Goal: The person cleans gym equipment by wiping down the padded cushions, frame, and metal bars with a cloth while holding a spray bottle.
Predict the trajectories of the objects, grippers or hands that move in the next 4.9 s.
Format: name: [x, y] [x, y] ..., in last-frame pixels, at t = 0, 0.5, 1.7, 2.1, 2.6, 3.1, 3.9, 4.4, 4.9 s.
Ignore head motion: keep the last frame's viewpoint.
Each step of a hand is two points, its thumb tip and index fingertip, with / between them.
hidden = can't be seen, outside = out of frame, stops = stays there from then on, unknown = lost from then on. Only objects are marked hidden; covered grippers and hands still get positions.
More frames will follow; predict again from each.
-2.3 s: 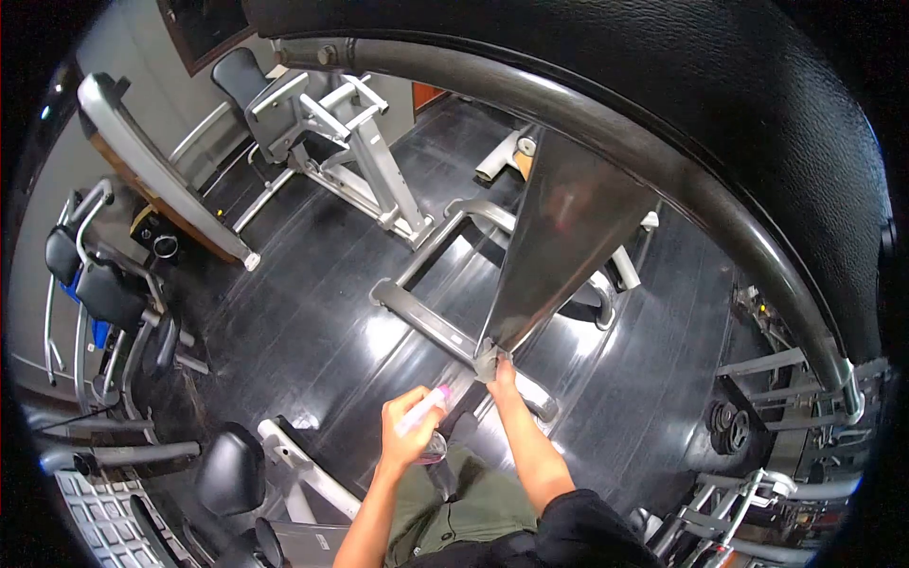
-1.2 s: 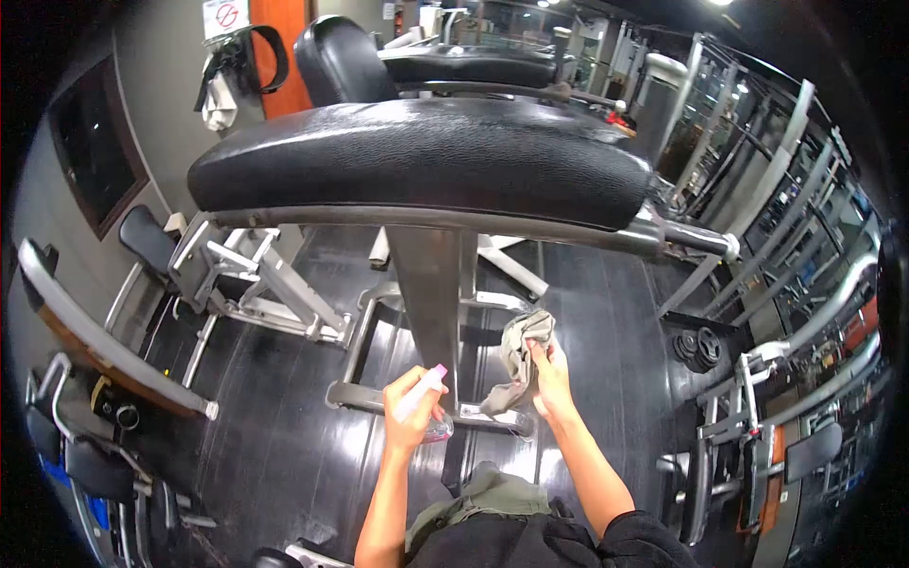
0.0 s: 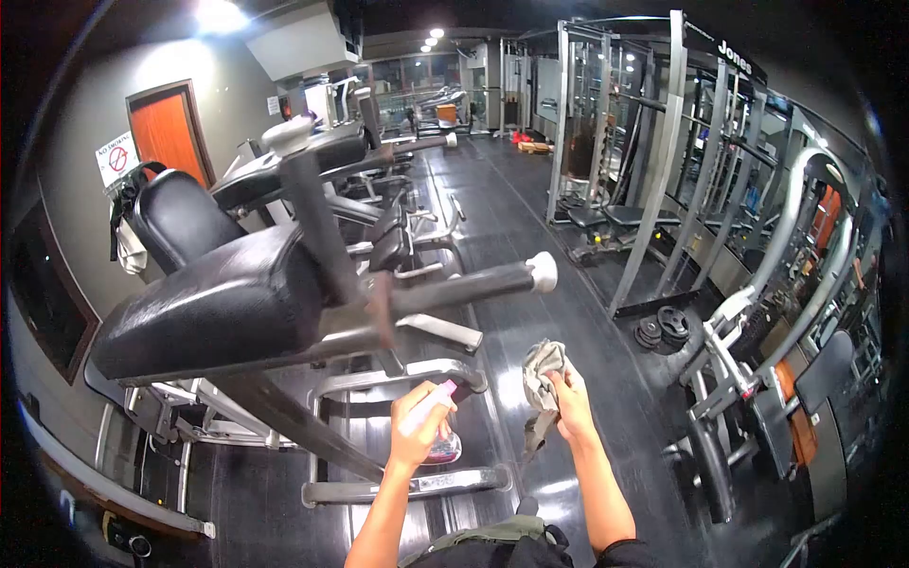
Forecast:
clear spray bottle with pink nozzle: [438, 429] [524, 349] [472, 255] [513, 262] [618, 252] [529, 325] [389, 340] [406, 366] [403, 380]
gray cleaning cloth: [543, 383] [585, 322] [468, 248] [437, 284] [462, 290] [427, 255] [382, 246] [339, 282] [338, 283]
left hand: [445, 401]/[449, 405] [520, 320]/[524, 325] [459, 241]/[456, 244] [496, 250]/[495, 259] [612, 225]/[596, 254] [462, 252]/[445, 285] [354, 263]/[353, 300] [350, 321]/[354, 338] [348, 363]/[357, 371]
right hand: [545, 371]/[540, 355] [590, 310]/[582, 297] [462, 231]/[456, 244] [433, 273]/[407, 282] [456, 283]/[428, 284] [425, 249]/[400, 239] [389, 246]/[366, 218] [338, 302]/[325, 265] [341, 301]/[326, 266]

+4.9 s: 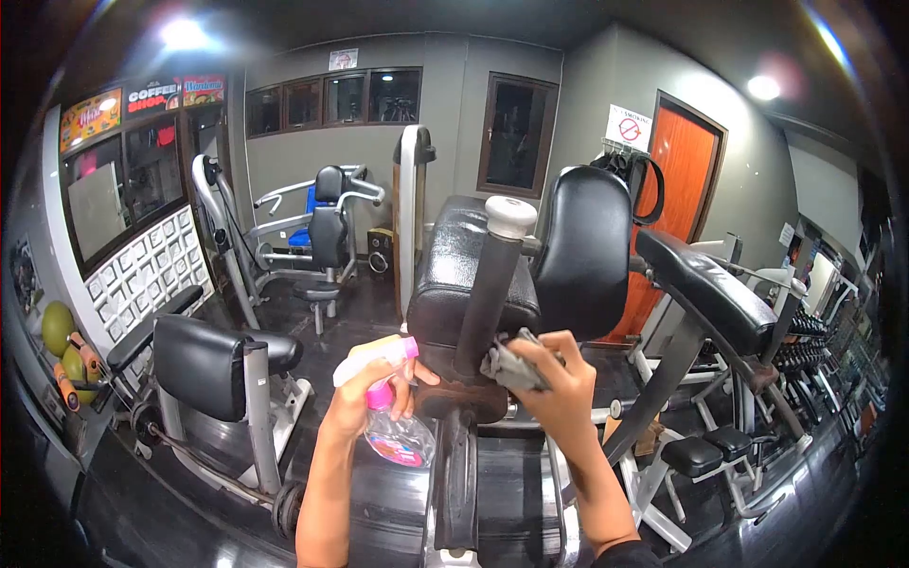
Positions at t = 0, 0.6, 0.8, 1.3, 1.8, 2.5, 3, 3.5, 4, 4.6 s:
gray cleaning cloth: [514, 365] [526, 373] [520, 371] [424, 351] [426, 350] [485, 269] [465, 298] [500, 329] [512, 364] [526, 329]
left hand: [392, 357]/[406, 376] [394, 358]/[414, 374] [398, 361]/[410, 377] [394, 389]/[427, 396] [397, 392]/[425, 393] [395, 388]/[407, 403] [390, 386]/[424, 398] [391, 390]/[403, 403] [388, 389]/[410, 400] [398, 378]/[408, 391]
right hand: [507, 376]/[513, 343] [522, 385]/[522, 350] [520, 385]/[519, 338] [449, 361]/[421, 339] [457, 372]/[429, 337] [505, 302]/[490, 248] [478, 327]/[485, 283] [509, 337]/[508, 297] [515, 351]/[530, 327] [532, 313]/[546, 280]

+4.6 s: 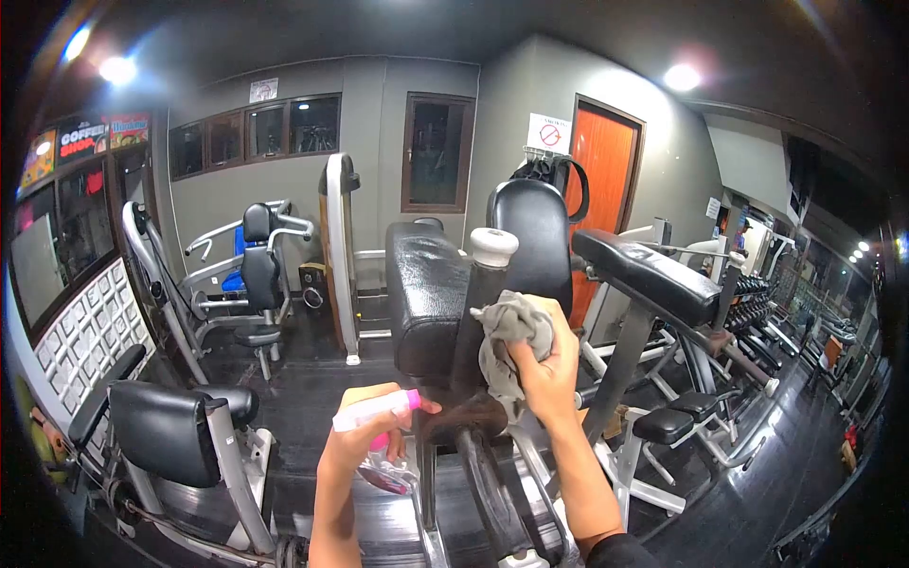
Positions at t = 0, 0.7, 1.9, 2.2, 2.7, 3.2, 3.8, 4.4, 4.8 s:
clear spray bottle with pink nozzle: [382, 446] [395, 434] [387, 474] [395, 492] [406, 477] [410, 476] [404, 481] [342, 508] [344, 498]
gray cleaning cloth: [510, 345] [490, 239] [500, 290] [528, 394] [506, 404] [509, 398] [478, 447] [430, 495] [454, 475]
left hand: [398, 415]/[406, 425] [407, 400]/[412, 411] [407, 439]/[408, 446] [429, 449]/[426, 459] [432, 438]/[431, 446] [418, 434]/[426, 442] [419, 438]/[427, 442] [346, 472]/[355, 478] [349, 461]/[360, 470]
right hand: [513, 329]/[520, 297] [445, 223]/[488, 217] [496, 302]/[513, 259] [523, 392]/[535, 358] [500, 404]/[493, 384] [515, 374]/[495, 362] [476, 449]/[449, 433] [470, 448]/[447, 447] [463, 477]/[456, 455]

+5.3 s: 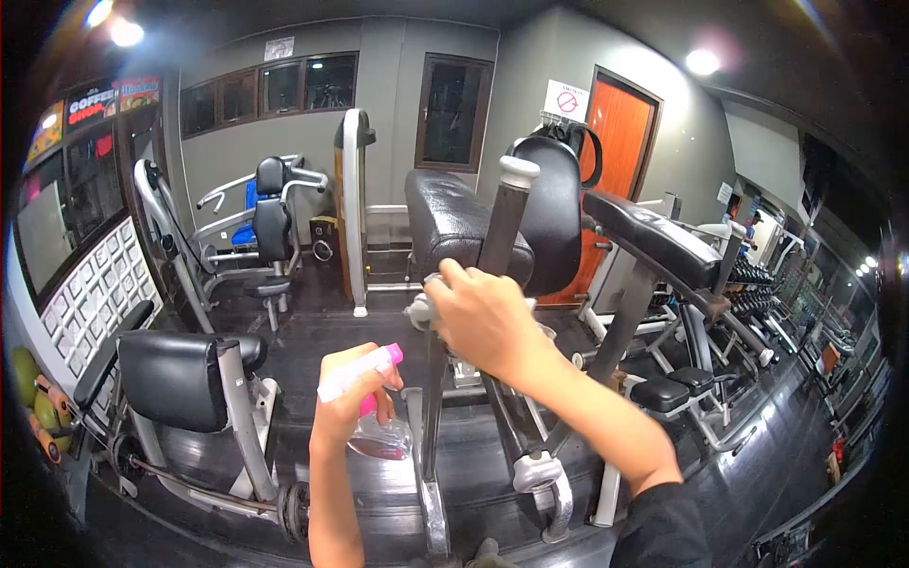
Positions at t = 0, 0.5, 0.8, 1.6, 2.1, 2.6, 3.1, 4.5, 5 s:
clear spray bottle with pink nozzle: [374, 412] [367, 417] [395, 414] [417, 390] [428, 388] [430, 388] [437, 389] [435, 390] [443, 392]
gray cleaning cloth: [426, 311] [428, 341] [457, 349] [512, 360] [500, 365] [508, 338] [547, 417] [562, 478] [516, 492]
left hand: [384, 369]/[392, 382] [378, 379]/[388, 390] [407, 377]/[416, 389] [424, 351]/[436, 360] [439, 353]/[448, 361] [440, 360]/[445, 369] [439, 357]/[449, 368] [444, 356]/[458, 350] [446, 355]/[460, 350]
right hand: [447, 320]/[435, 284] [448, 356]/[441, 325] [468, 363]/[460, 328] [518, 383]/[500, 347] [502, 377]/[497, 350] [505, 343]/[508, 322] [552, 416]/[554, 383] [551, 498]/[544, 477] [511, 478]/[501, 499]

